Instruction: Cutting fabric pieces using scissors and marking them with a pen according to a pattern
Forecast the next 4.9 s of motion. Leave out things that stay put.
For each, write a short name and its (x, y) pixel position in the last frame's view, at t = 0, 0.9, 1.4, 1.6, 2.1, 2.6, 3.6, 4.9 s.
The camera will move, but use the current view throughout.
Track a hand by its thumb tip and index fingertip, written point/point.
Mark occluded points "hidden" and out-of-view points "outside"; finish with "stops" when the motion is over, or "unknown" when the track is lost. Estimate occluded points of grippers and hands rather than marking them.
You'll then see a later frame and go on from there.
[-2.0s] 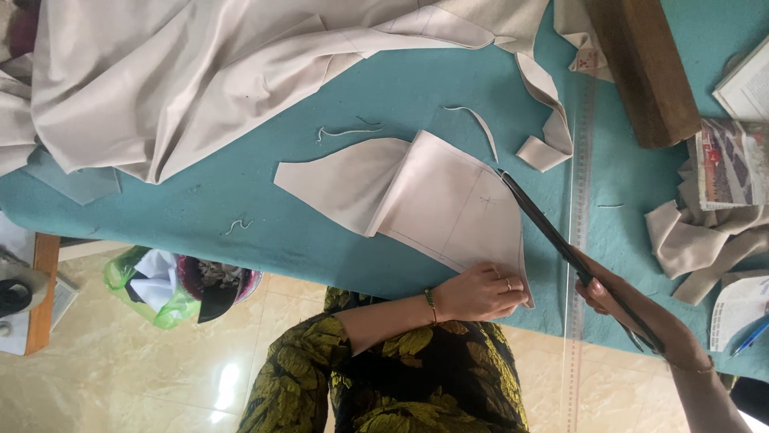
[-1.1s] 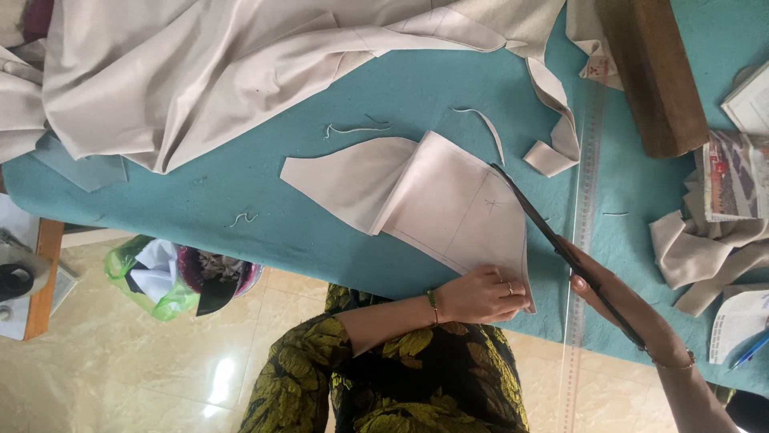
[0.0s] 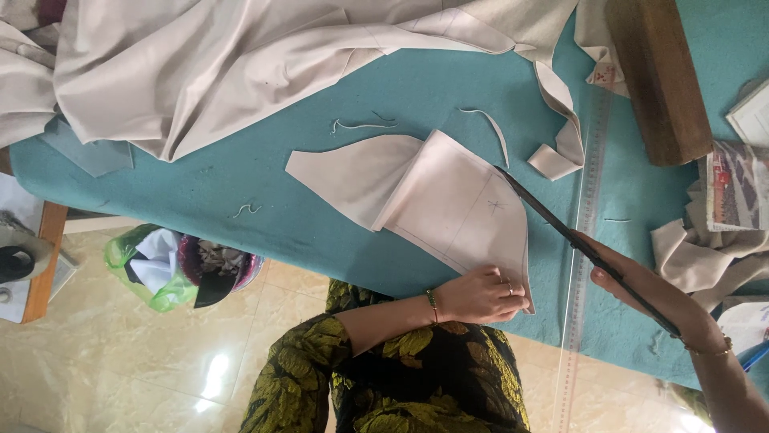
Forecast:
large black scissors: (583, 244) (646, 242) (653, 241) stops
curved pale fabric pattern piece: (427, 202) (434, 205) (434, 205) (434, 205) (434, 205) (434, 205) (556, 233) outside
large beige fabric sheet: (246, 63) (246, 63) (246, 63) (246, 63) (246, 63) (246, 63) (246, 63) (312, 5)
curled beige fabric strip: (565, 142) (565, 142) (565, 142) (565, 142) (565, 142) (565, 142) (565, 142) (535, 117)
left hand: (518, 304)/(520, 300) (524, 340)/(526, 321) (581, 345)/(585, 356) (565, 380)/(592, 362) (561, 324)/(572, 306) (577, 277)/(583, 270) (558, 247)/(553, 243) (422, 109)/(417, 78)
right hand: (587, 273)/(568, 233) (624, 277)/(665, 236) (632, 290)/(636, 252) (592, 363)/(574, 311) (501, 331)/(470, 292) (492, 312)/(462, 279) (544, 271)/(545, 214) (536, 168)/(535, 157)

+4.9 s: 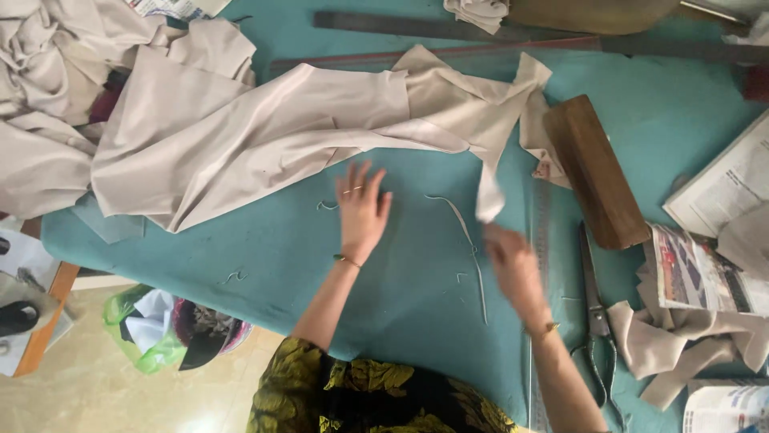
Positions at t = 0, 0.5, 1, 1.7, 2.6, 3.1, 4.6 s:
large black scissors: (597, 319) (597, 319) (597, 319) (597, 322) (495, 323) (481, 318) (557, 321)
curled beige fabric strip: (488, 202) (456, 277) (458, 281) (433, 265) (425, 264) (420, 264) (473, 275)
thin fabric trimming: (471, 247) (471, 247) (471, 247) (471, 247) (471, 247) (471, 247) (478, 292)
left hand: (389, 193)/(383, 169) (446, 174)/(441, 161) (473, 217)/(458, 214) (412, 226)/(413, 216) (415, 231)/(415, 240) (407, 231)/(409, 241) (474, 280)/(464, 275)
right hand: (488, 246)/(487, 236) (505, 316)/(518, 287) (529, 394)/(555, 351) (586, 369)/(625, 345) (533, 339)/(505, 334) (514, 321)/(493, 300) (553, 331)/(585, 303)

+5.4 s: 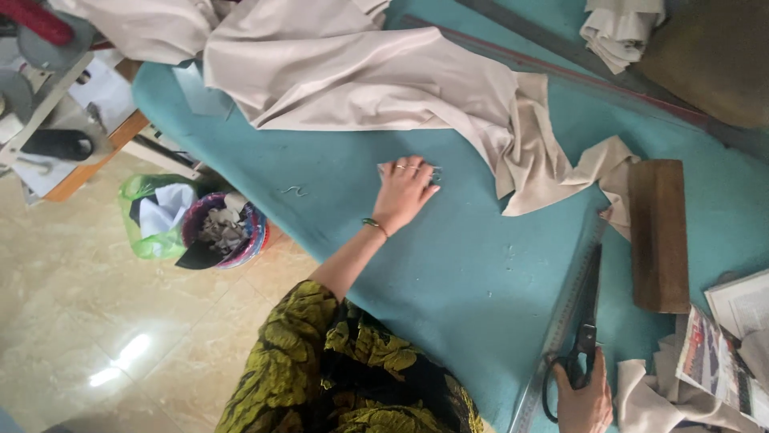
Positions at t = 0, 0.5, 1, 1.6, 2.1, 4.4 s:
large black scissors: (586, 337) (527, 327) stops
large beige fabric sheet: (390, 84) (390, 84) (390, 84) (387, 87) (428, 180) (535, 86)
curled beige fabric strip: (384, 170) (282, 185) hidden hidden hidden hidden
left hand: (439, 185)/(427, 173) (287, 182)/(276, 192) (104, 192)/(76, 196) (314, 122)/(303, 99) (362, 217)/(360, 218) unknown

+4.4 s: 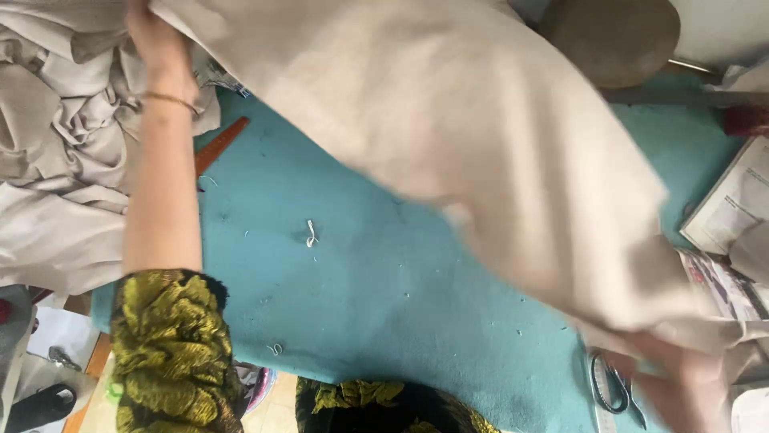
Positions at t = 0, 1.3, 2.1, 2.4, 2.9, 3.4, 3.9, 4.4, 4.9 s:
large beige fabric sheet: (469, 132) (351, 186) (346, 194) (348, 199) (374, 216) (381, 210) (378, 190) (385, 172) (372, 171)
right hand: (572, 357)/(568, 337) (587, 280)/(615, 275) (594, 296)/(607, 285) (585, 263)/(598, 253) (735, 354)/(734, 349) (533, 228)/(534, 213) (496, 164)/(504, 166) (493, 173)/(516, 151) (496, 261)/(511, 238)

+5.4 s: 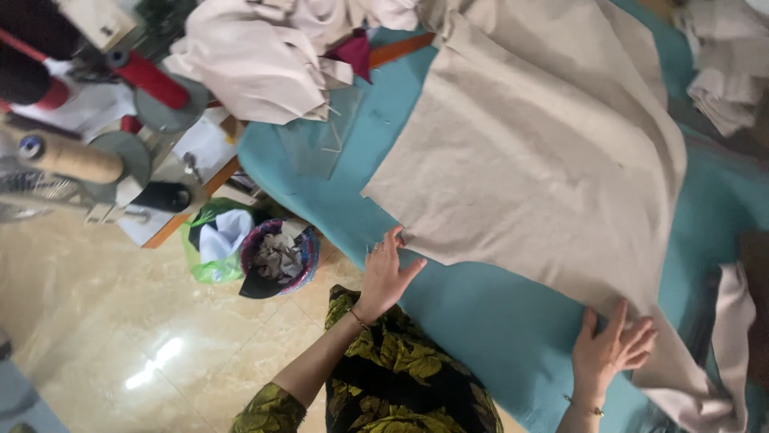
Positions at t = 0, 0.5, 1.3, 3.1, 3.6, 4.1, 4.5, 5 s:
large beige fabric sheet: (541, 156) (537, 172) (549, 172) (549, 172) (534, 143) (548, 129) (537, 112) (530, 131)
left hand: (425, 259)/(403, 230) (419, 259)/(404, 248) (460, 261)/(446, 231) (409, 189)/(396, 163) (402, 190)/(391, 195) (430, 164)/(424, 145) (376, 108)/(375, 99) (380, 182)/(376, 167)
right hand: (591, 311)/(625, 302) (587, 328)/(621, 322) (588, 330)/(622, 317) unknown

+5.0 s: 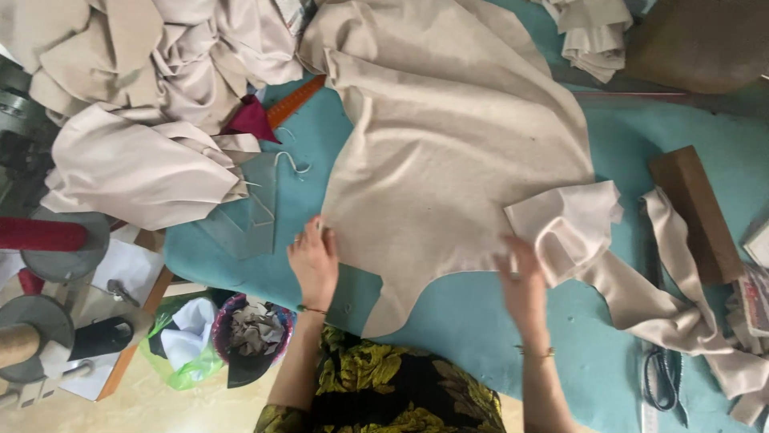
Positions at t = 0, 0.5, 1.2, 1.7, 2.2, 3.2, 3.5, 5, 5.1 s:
curved pale fabric pattern piece: (565, 226) (562, 224) (568, 224) (494, 247) (462, 245) (481, 198) (469, 213) stops
large beige fabric sheet: (451, 144) (482, 125) stops
left hand: (331, 232)/(322, 220) (412, 315)/(401, 295) (520, 272)/(530, 224) (480, 185)/(480, 183) (338, 205)/(345, 194) (342, 211)/(356, 212) (348, 230)/(350, 224) (333, 230)/(320, 217) (335, 228)/(320, 214)
right hand: (493, 254)/(501, 238) (613, 204)/(621, 192) (594, 237)/(592, 243) (540, 266)/(524, 258) (587, 267)/(568, 258) (616, 226)/(614, 228) (593, 243)/(594, 242) (600, 252)/(603, 246) (607, 252)/(609, 245)

